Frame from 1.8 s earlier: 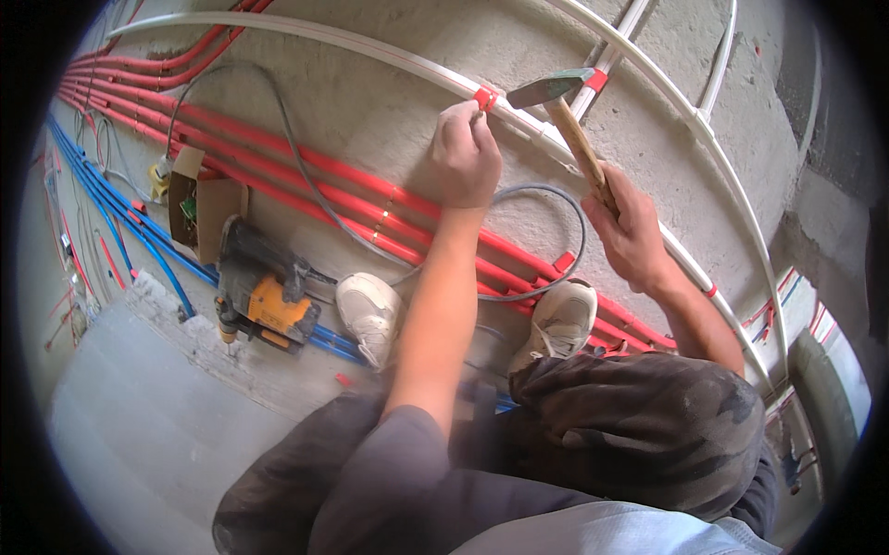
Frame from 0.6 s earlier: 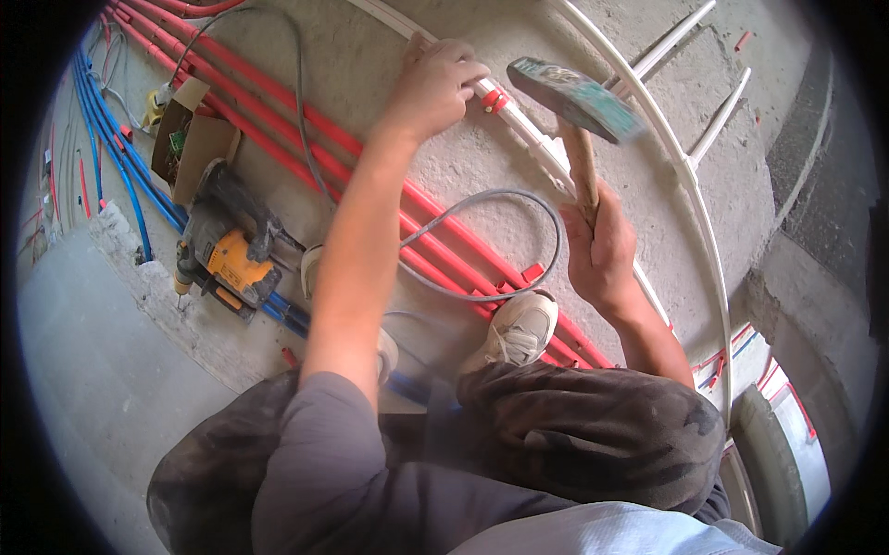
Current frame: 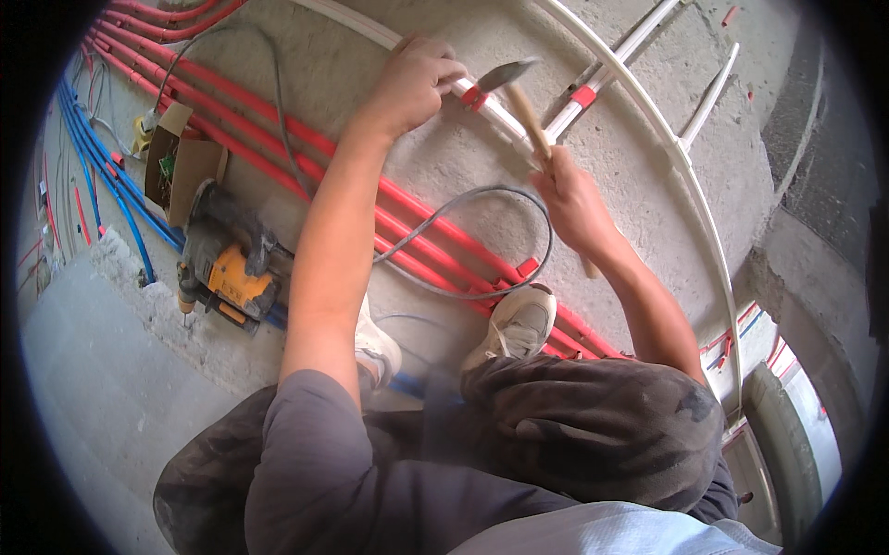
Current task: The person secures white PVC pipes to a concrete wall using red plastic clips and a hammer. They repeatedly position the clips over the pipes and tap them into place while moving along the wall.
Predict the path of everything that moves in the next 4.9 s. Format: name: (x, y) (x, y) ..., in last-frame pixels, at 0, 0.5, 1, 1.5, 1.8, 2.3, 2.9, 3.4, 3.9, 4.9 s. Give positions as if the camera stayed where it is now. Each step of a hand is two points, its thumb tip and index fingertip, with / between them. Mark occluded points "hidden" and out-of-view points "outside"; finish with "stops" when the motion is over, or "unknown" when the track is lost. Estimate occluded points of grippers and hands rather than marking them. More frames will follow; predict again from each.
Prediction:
wooden-handled hammer: (531, 128) (549, 121) (549, 154) (512, 146) (543, 153) (576, 228) (572, 233) (597, 153) (588, 113) (581, 77)
left hand: (449, 86)/(458, 73) (450, 85)/(459, 73) (450, 83)/(460, 74) (462, 82)/(467, 73) (242, 71)/(242, 65) (169, 136)/(168, 139) (150, 123)/(141, 133) (501, 29)/(508, 30) (512, 39)/(514, 42) (517, 44)/(520, 37)
right hand: (544, 170)/(548, 156) (548, 171)/(550, 162) (540, 191)/(550, 170) (535, 187)/(536, 167) (555, 204)/(559, 183) (580, 270)/(587, 261) (563, 271)/(569, 262) (583, 201)/(584, 191) (583, 147)/(589, 141) (600, 119)/(610, 102)

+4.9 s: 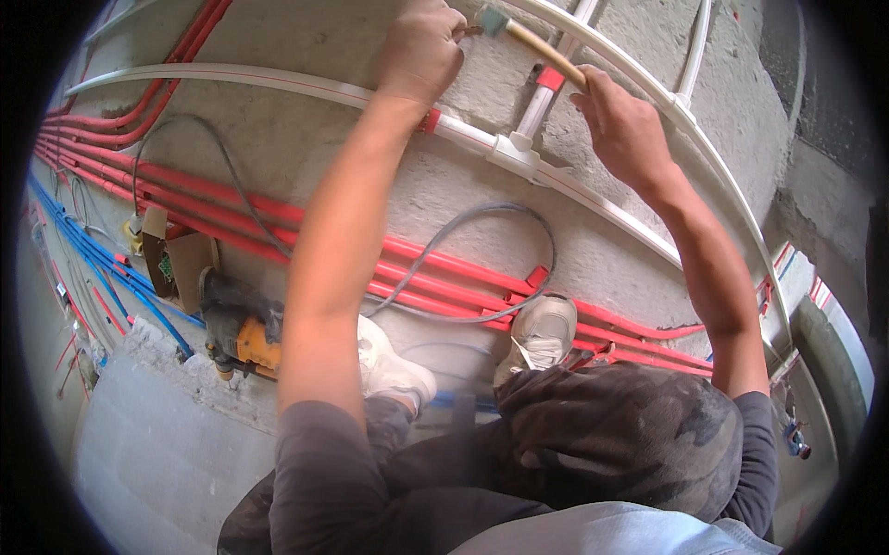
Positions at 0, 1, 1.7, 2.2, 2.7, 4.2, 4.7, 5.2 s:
wooden-handled hammer: (547, 54) (642, 119) (650, 129) (644, 121) (642, 163) (615, 119) (656, 144) (612, 120)
small brass nail: (471, 31) hidden (619, 170) (594, 128) hidden hidden hidden hidden
left hand: (465, 34)/(467, 25) (530, 127)/(542, 116) (598, 177)/(602, 167) (571, 124)/(587, 126) (541, 71)/(554, 72) (543, 112)/(529, 111) stops
right hand: (582, 98)/(589, 76) (630, 160)/(629, 165) (639, 162)/(626, 170) (637, 146)/(621, 158) (625, 194)/(620, 201) (617, 174)/(623, 152) (631, 184)/(645, 163) (619, 171)/(631, 158)

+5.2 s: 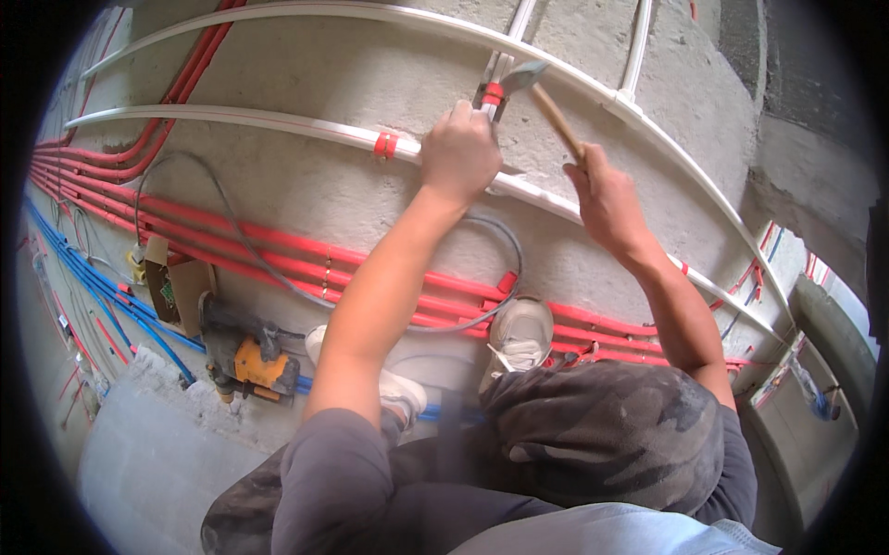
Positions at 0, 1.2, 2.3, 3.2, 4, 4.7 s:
wooden-handled hammer: (558, 122) (527, 230) (610, 348) (616, 311) (634, 362) (659, 332)
left hand: (496, 124)/(480, 129) (457, 42)/(462, 13) (494, 43)/(503, 25) (170, 244)/(171, 232) (144, 225)/(141, 232) (678, 269)/(684, 247)
right hand: (571, 170)/(582, 155) (554, 258)/(561, 239) (590, 390)/(593, 377) (606, 353)/(613, 347) (609, 390)/(610, 388) (643, 358)/(641, 359)

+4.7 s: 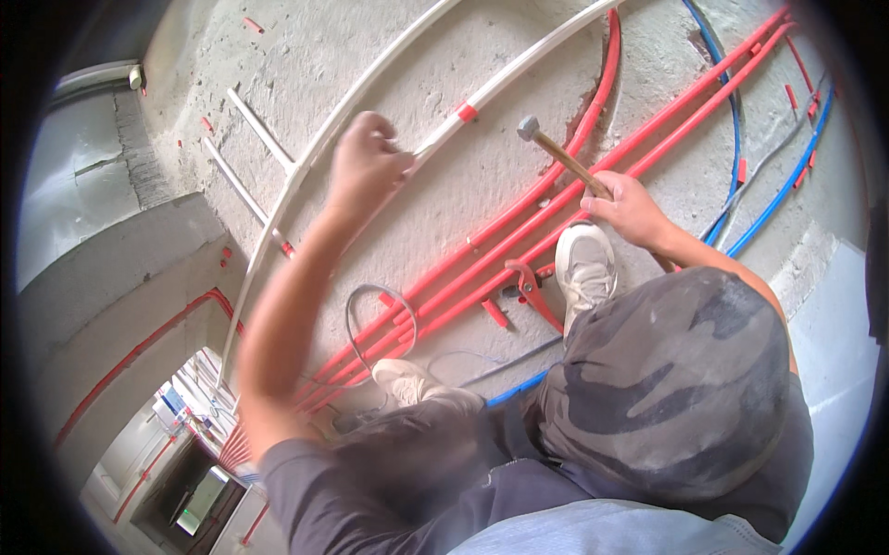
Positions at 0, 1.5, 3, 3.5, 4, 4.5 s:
wooden-handled hammer: (567, 161) (582, 164) (568, 135) (545, 126) (542, 102) (551, 124)
left hand: (408, 158)/(396, 139) (469, 125)/(463, 126) (464, 121)/(468, 104) (470, 121)/(469, 107) stops
right hand: (588, 203)/(597, 203) (591, 195)/(597, 194) (565, 160)/(550, 129) (558, 155)/(552, 136) (558, 140)/(555, 118) (558, 155)/(552, 130)

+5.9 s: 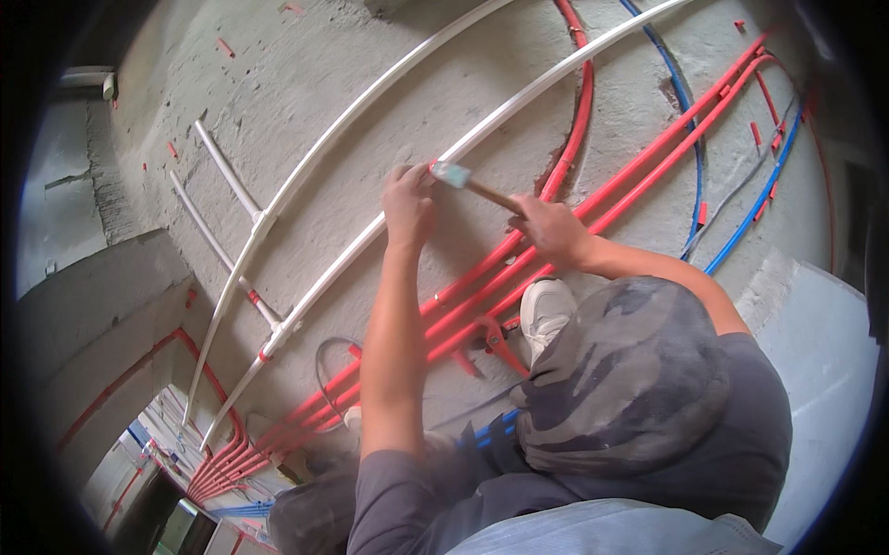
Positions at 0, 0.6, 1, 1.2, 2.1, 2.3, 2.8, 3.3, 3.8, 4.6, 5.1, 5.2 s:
wooden-handled hammer: (495, 197) (495, 232) (521, 209) (521, 209) (511, 209) (521, 212) (527, 198) (686, 351) outside outside outside outside
left hand: (420, 189)/(428, 167) (420, 188)/(425, 166) (429, 190)/(423, 164) (428, 195)/(422, 164) (390, 232)/(368, 224) (397, 237)/(379, 225) (395, 248)/(372, 229) (323, 503)/(326, 499) outside outside outside (184, 537)/(191, 543)
right hand: (512, 220)/(516, 205) (524, 211)/(528, 188) (545, 89)/(536, 80) (542, 89)/(535, 80) (518, 218)/(510, 193) (526, 217)/(516, 194) (538, 210)/(547, 195) (679, 391)/(703, 379) outside outside outside outside

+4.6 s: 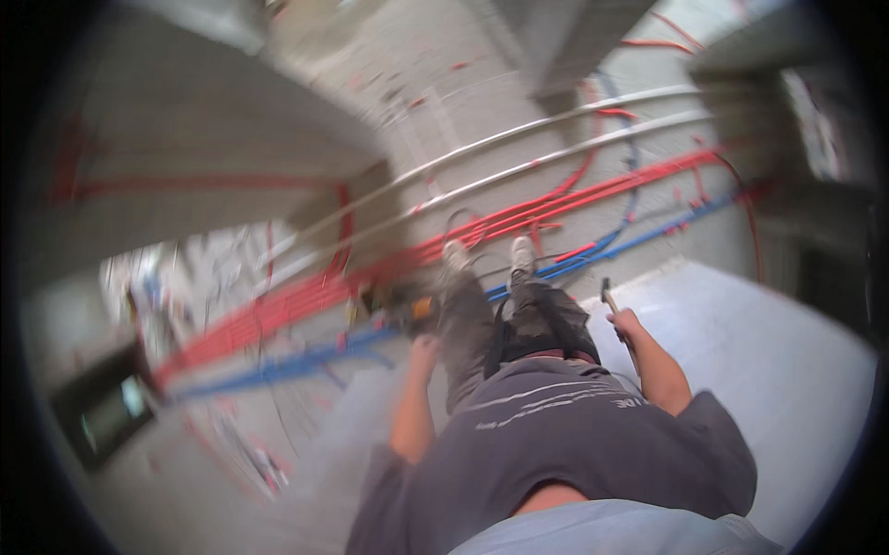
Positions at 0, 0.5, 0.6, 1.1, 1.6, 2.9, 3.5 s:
wooden-handled hammer: (615, 308) (577, 326) (570, 332) (548, 350) (574, 328) (592, 319) (577, 319)
left hand: (436, 341)/(434, 342) (359, 288)/(362, 293) (346, 271)/(347, 277) (388, 264)/(385, 271) (402, 272)/(398, 275) (436, 294)/(429, 293) (407, 294)/(406, 296)
right hand: (605, 314)/(613, 322) (571, 337)/(572, 343) (564, 346)/(565, 353) (545, 362)/(542, 365) (566, 341)/(564, 344) (591, 331)/(587, 334) (575, 329)/(573, 331)

